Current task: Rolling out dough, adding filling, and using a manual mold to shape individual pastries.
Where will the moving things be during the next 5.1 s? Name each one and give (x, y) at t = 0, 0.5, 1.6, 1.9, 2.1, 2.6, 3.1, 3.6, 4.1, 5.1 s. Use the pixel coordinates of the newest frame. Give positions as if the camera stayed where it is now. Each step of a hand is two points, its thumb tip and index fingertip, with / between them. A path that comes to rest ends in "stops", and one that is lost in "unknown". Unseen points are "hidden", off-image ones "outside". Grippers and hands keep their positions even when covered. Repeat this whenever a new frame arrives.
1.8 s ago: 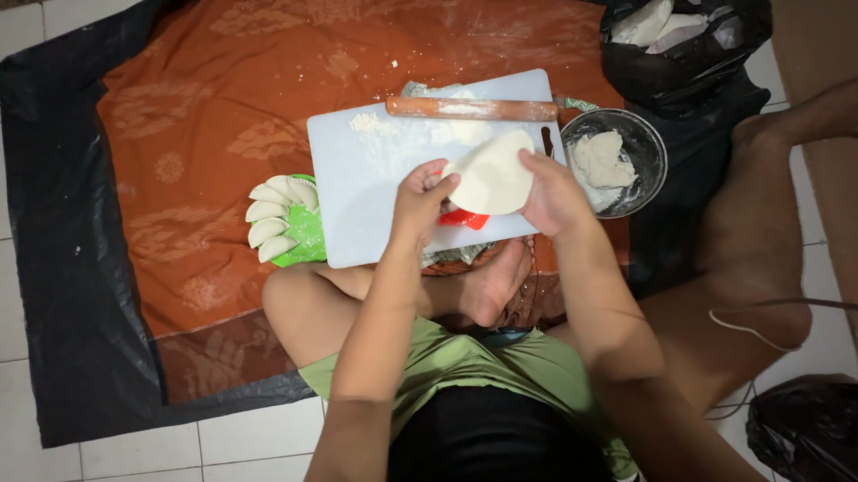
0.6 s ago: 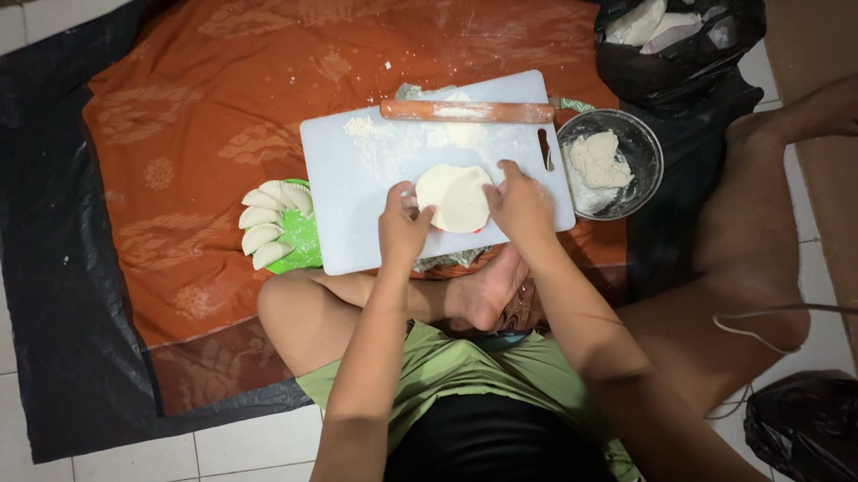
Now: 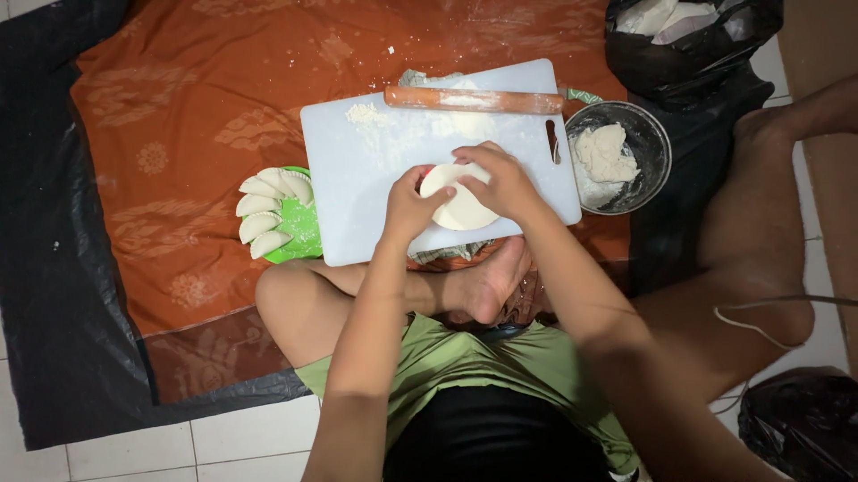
round dough wrapper: (459, 199) (461, 199) (460, 209) (466, 214) (468, 219) (463, 207) (464, 199) (459, 195) (463, 203) (465, 222)
left hand: (454, 191)/(437, 171) (455, 191)/(442, 182) (452, 195)/(439, 192) (458, 200)/(449, 192) (460, 202)/(452, 195) (454, 190)/(423, 175) (465, 212)/(439, 190) (467, 225)/(432, 189) (451, 211)/(432, 189) (457, 203)/(439, 200)
right hand: (464, 182)/(455, 156) (469, 188)/(470, 151) (471, 204)/(485, 149) (474, 200)/(494, 146) (474, 199)/(498, 145) (480, 213)/(499, 148) (480, 218)/(496, 146) (470, 233)/(487, 153) (480, 213)/(489, 151) (472, 205)/(487, 157)

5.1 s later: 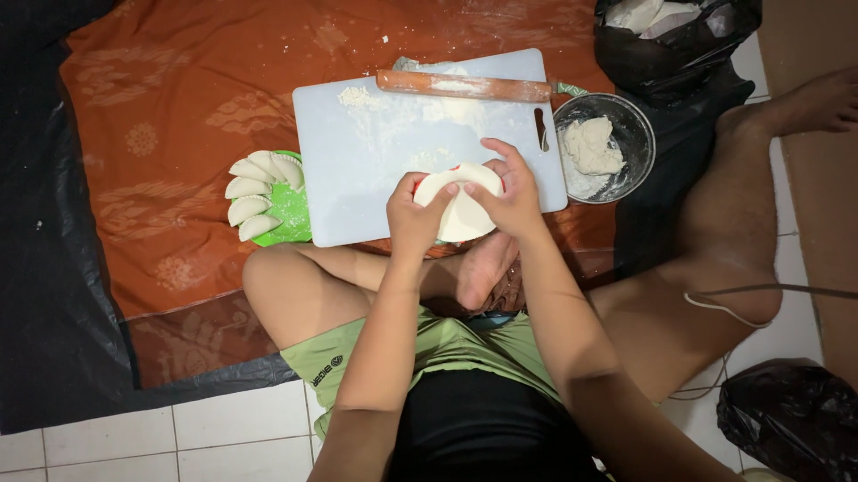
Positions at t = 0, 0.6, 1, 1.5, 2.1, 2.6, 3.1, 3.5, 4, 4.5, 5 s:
round dough wrapper: (461, 204) (462, 197) (483, 174) (507, 194) (487, 181) hidden hidden hidden (487, 142) (472, 130) (447, 170)
red plastic dumpling mold: hidden (461, 197) (482, 195) (508, 206) (485, 194) (469, 186) (441, 140) (466, 151) (481, 138) (484, 132) (467, 161)
small piece of dough: hidden hidden hidden hidden hidden (479, 166) (506, 144) (520, 148) stops
left hand: (454, 184)/(436, 182) (416, 210)/(416, 177) (491, 214)/(462, 168) (518, 216)/(504, 199) (491, 208)/(481, 193) (475, 196)/(463, 180) (430, 142)/(424, 124) (449, 146)/(432, 117) (444, 150)/(423, 125) (486, 136)/(463, 119) (462, 157)/(457, 147)
right hand: (469, 187)/(485, 139) (496, 187)/(506, 136) (542, 165)/(491, 151) (578, 168)/(524, 192) (503, 194)/(488, 158) (481, 180)/(493, 158) (507, 149)/(512, 143) (487, 159)/(492, 162) (514, 149)/(515, 155) (503, 151)/(506, 149) (489, 163)/(494, 157)

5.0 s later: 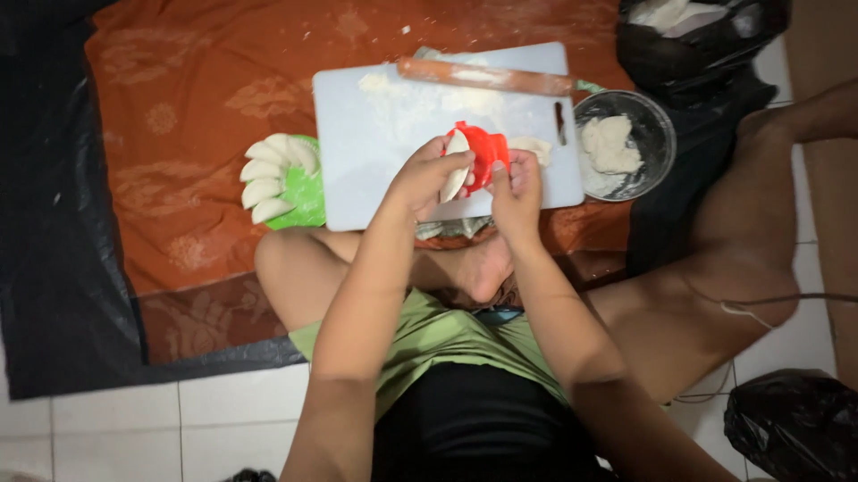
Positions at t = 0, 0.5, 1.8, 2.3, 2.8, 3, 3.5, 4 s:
round dough wrapper: (456, 165) (299, 169) (318, 153) stops
red plastic dumpling mold: (476, 157) (444, 179) (367, 135) (367, 113) (370, 121) stops
small piece of dough: (531, 149) (531, 149) (531, 149) (508, 144) (531, 148) (541, 149) (543, 153) (545, 158)
left hand: (472, 153)/(467, 144) (309, 176)/(291, 164) (361, 143)/(336, 134) (396, 146)/(378, 121) (457, 168)/(459, 154) (523, 170)/(529, 149) (545, 176)/(549, 147) (537, 174)/(545, 150)
right hand: (498, 161)/(503, 156) (483, 179)/(485, 174) (523, 151)/(547, 128) (515, 155)/(507, 139) (532, 151)/(531, 139) (552, 146)/(569, 115) (633, 157)/(641, 140) (637, 155)/(629, 121)

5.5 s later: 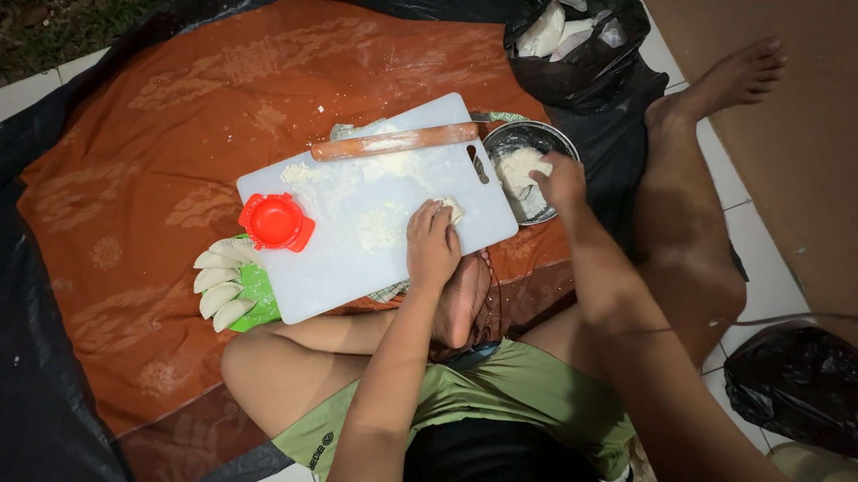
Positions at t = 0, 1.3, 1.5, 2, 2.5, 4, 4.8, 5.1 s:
small piece of dough: (452, 210) (448, 212) (449, 213) (449, 213) (448, 213) (448, 212) (441, 210) (431, 222)
left hand: (451, 228)/(451, 210) (449, 231)/(450, 215) (449, 232)/(450, 215) (448, 232)/(449, 215) (448, 231)/(448, 216) (448, 229)/(448, 215) (432, 219)/(418, 207) (405, 223)/(392, 212)
right hand: (533, 173)/(541, 160) (520, 177)/(523, 159) (517, 182)/(523, 161) (523, 173)/(533, 160) (523, 180)/(535, 159) (536, 167)/(544, 156) (463, 197)/(463, 168) (430, 241)/(428, 198)

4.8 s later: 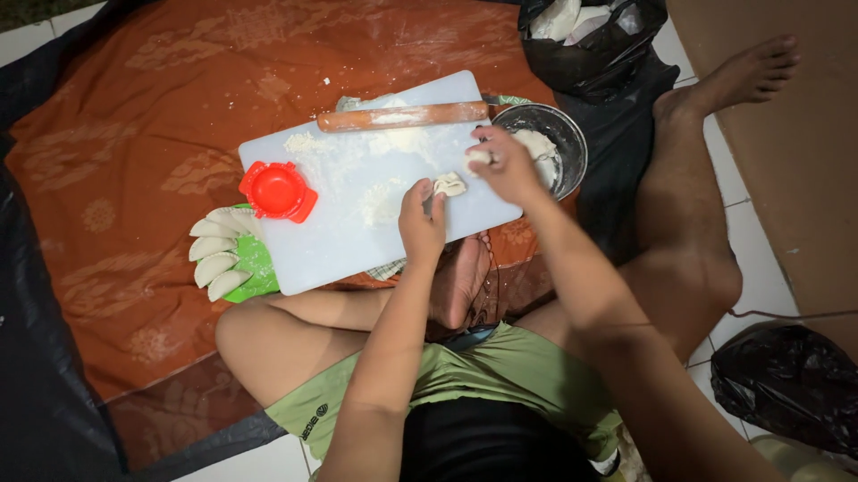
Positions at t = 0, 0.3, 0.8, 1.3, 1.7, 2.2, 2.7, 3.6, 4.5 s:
small piece of dough: (449, 185) (438, 196) (406, 198) (366, 200) (377, 201) (390, 200) (330, 211) (339, 184) hidden
left hand: (439, 193)/(426, 181) (413, 196)/(400, 184) (392, 181)/(386, 169) (322, 174)/(375, 206) (291, 191)/(339, 176) (374, 183)/(382, 168) (288, 179)/(330, 170) (314, 159)/(340, 174) (371, 176)/(378, 157)
right hand: (472, 172)/(473, 143) (436, 216)/(436, 173) (410, 186)/(403, 186) (388, 204)/(355, 175) (370, 196)/(364, 191) (410, 168)/(399, 154) (343, 223)/(302, 203) (381, 173)/(354, 167) (407, 157)/(388, 148)

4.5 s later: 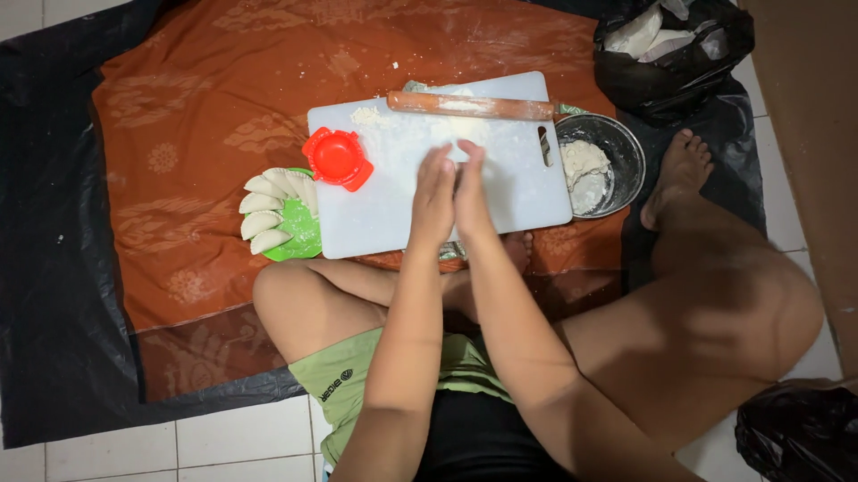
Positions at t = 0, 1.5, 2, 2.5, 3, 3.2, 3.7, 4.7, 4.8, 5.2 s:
small piece of dough: hidden (400, 189) (487, 183) (410, 177) (426, 186) (482, 183) (409, 179) (473, 193) (460, 194) (402, 203)
left hand: (446, 161)/(452, 146) (390, 157)/(407, 185) (430, 160)/(459, 155) (423, 163)/(420, 165) (406, 161)/(416, 165) (431, 162)/(448, 161) (424, 170)/(420, 166) (439, 169)/(446, 162) (441, 173)/(442, 164) (384, 167)/(398, 192)
right hand: (484, 149)/(461, 139) (474, 157)/(437, 151) (512, 153)/(478, 175) (478, 148)/(447, 144) (438, 181)/(416, 171) (465, 162)/(469, 174) (492, 152)/(449, 139) (501, 157)/(492, 158) (480, 161)/(470, 157) (451, 189)/(418, 173)

